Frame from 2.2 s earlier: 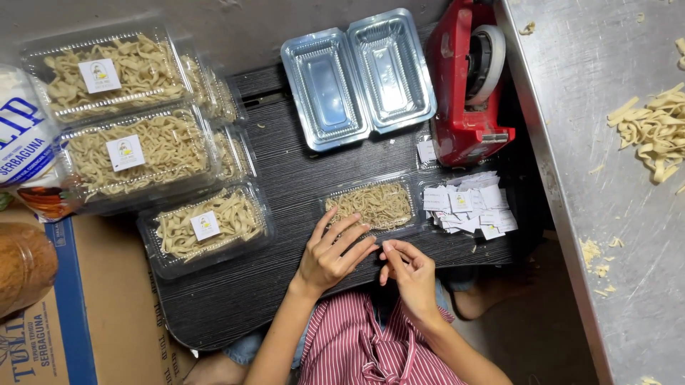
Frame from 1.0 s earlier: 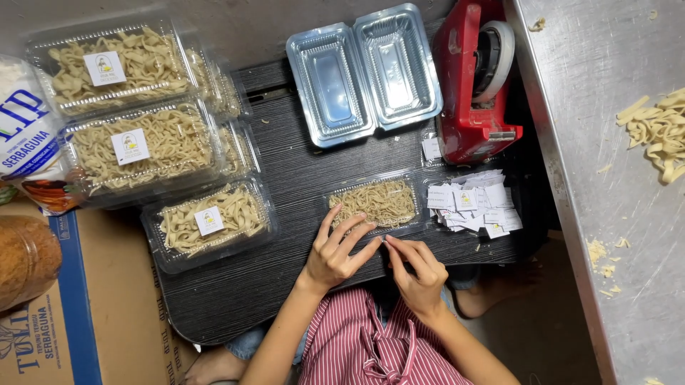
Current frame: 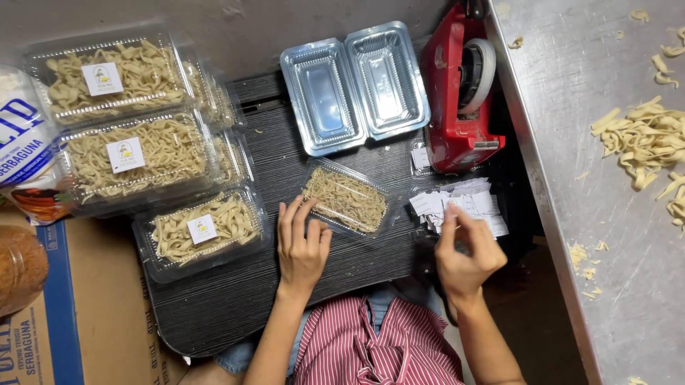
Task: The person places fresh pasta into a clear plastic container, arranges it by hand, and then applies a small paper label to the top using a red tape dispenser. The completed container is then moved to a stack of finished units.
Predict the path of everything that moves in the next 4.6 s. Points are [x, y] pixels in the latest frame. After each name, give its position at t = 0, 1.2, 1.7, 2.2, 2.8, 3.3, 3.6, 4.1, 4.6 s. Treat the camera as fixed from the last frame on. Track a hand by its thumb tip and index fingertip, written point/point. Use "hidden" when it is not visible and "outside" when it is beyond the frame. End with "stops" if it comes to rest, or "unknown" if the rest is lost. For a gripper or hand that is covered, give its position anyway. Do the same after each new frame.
left hand: [320, 220]/[321, 224] [316, 224]/[322, 221] [317, 226]/[322, 221] [318, 224]/[322, 222] [384, 195]/[382, 188] [492, 121]/[481, 103] [493, 123]/[482, 105] stops
right hand: [452, 209]/[452, 206] [493, 128]/[491, 135] [494, 130]/[495, 130] [498, 127]/[498, 124] [490, 131]/[485, 132] [498, 136]/[489, 134] [480, 137]/[486, 134] [484, 139]/[484, 141] [494, 144]/[492, 141]

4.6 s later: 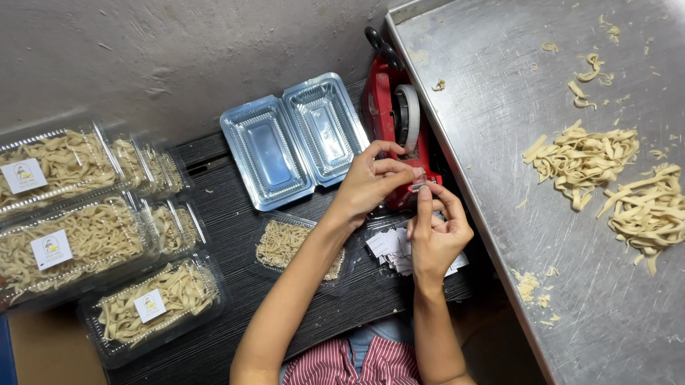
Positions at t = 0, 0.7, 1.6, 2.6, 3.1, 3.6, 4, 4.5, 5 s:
right hand: [425, 190]/[425, 184] [426, 188]/[420, 191] [422, 194]/[420, 200] [413, 207]/[417, 202] [423, 185]/[419, 187] [425, 192]/[416, 197] [426, 193]/[416, 197] [420, 194]/[415, 198] [420, 195]/[418, 196]

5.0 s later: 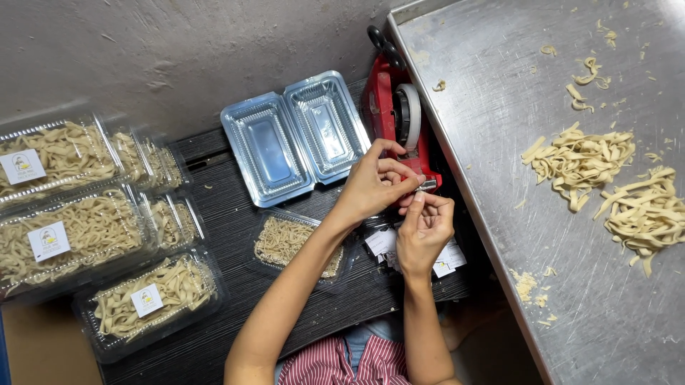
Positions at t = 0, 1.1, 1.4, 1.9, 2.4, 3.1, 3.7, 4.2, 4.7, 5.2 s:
clear plastic container of thin pasta: [299, 247] [299, 247] [299, 247] [299, 247] [299, 247] [287, 249] [283, 252] [286, 250] [285, 252] [291, 263]
piece of clear tape: hidden hidden hidden [419, 192] [423, 210] [339, 278] [335, 273] [340, 273] [339, 262] hidden
left hand: [419, 185]/[407, 157] [419, 184]/[407, 158] [419, 186]/[407, 155] [422, 186]/[407, 159] [405, 182]/[381, 153] [319, 262]/[322, 234] [332, 268]/[321, 235] [334, 267]/[322, 235] [333, 270]/[321, 235] [334, 282]/[322, 254]
right hand: [420, 194]/[418, 195] [425, 194]/[414, 197] [420, 195]/[413, 200] [419, 193]/[418, 195] [423, 213]/[417, 216] [346, 298]/[339, 278] [343, 294]/[335, 273] [340, 311]/[342, 275] [334, 301]/[333, 270] [389, 268]/[392, 253]

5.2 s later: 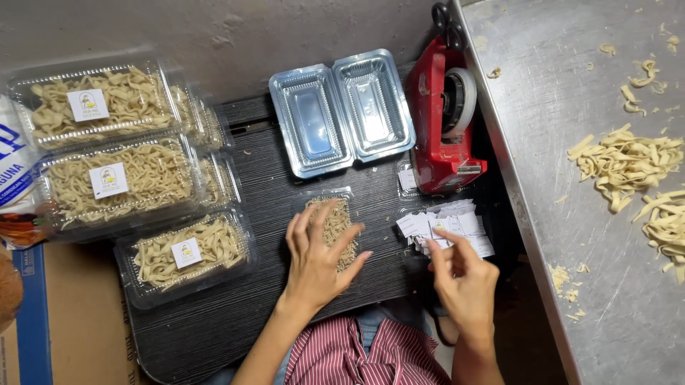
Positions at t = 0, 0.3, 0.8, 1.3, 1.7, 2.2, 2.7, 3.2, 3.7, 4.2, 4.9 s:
clear plastic container of thin pasta: [330, 232] [336, 234] [334, 215] [337, 213] [338, 212] [339, 210] [341, 210] [339, 214] [327, 217] [312, 214] [311, 215]
piece of clear tape: hidden hidden hidden hidden hidden hidden [467, 178] [468, 178] [468, 190] [356, 252] [351, 246]
left hand: [370, 255]/[361, 227] [357, 259]/[352, 222] [330, 249]/[359, 236] [349, 244]/[359, 234] [351, 238]/[357, 230] [354, 234]/[354, 225] [355, 233]/[354, 224] [379, 254]/[391, 233] [383, 255]/[363, 251] [341, 263]/[342, 251] [340, 253]/[340, 253]
right hand: [430, 246]/[433, 232] [468, 178]/[476, 162] [467, 158]/[472, 163] [477, 160]/[499, 142] [480, 173]/[487, 166] [479, 189]/[472, 185] [466, 179]/[462, 182] [468, 179]/[463, 182] [464, 194]/[459, 199] [361, 253]/[362, 263] [358, 248]/[351, 251]

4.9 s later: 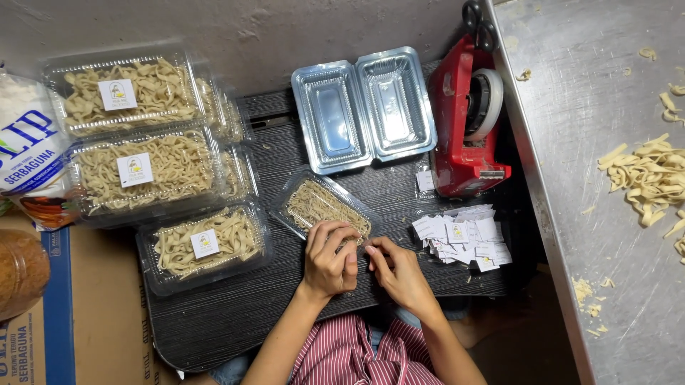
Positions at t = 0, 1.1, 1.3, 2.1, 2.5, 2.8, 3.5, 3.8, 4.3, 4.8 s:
clear plastic container of thin pasta: [326, 214] [327, 215] [327, 214] [353, 249] [351, 231] stops
small white paper label: hidden hidden hidden [485, 231] [486, 231] [492, 235] [454, 253] [434, 273] [412, 282] [408, 277]
left hand: [353, 253]/[353, 253] [354, 255]/[357, 240] [353, 247]/[354, 232] [397, 301]/[376, 295] [335, 278]/[380, 271] [379, 276]/[382, 264] [449, 267]/[450, 254] [427, 290]/[428, 281] [409, 305]/[404, 294] [403, 298]/[402, 291]
right hand: [371, 248]/[363, 251] [365, 253]/[364, 260] [367, 250]/[359, 259] [461, 245]/[482, 228] [464, 245]/[485, 224] [493, 243]/[515, 227] [452, 266]/[485, 253] [431, 290]/[475, 260] [414, 289]/[440, 243] [413, 283]/[437, 239]

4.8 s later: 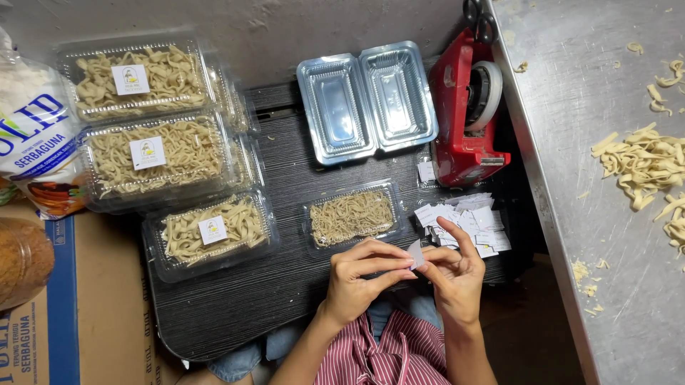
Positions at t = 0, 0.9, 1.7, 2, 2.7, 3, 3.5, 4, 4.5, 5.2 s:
small white paper label: [415, 255] [397, 249] [369, 233] [372, 235] [371, 231] [373, 228] [374, 225] [375, 224] [368, 223] [354, 225]
piece of clear tape: hidden hidden hidden hidden hidden hidden [491, 168] [491, 167] [494, 168] [376, 225]
left hand: [412, 272]/[411, 265] [403, 271]/[399, 237] [361, 238]/[363, 239] [363, 239]/[366, 240] [364, 239]/[365, 239] [366, 234]/[366, 236] [368, 233]/[367, 232] [368, 231]/[368, 231] [364, 230]/[362, 231] [349, 234]/[331, 221]
right hand: [419, 262]/[441, 221] [410, 256]/[435, 218] [491, 152]/[498, 162] [489, 145]/[497, 147] [500, 159]/[501, 162] [498, 168]/[500, 185] [492, 169]/[482, 168] [490, 167]/[485, 174] [492, 169]/[490, 174] [388, 227]/[381, 224]

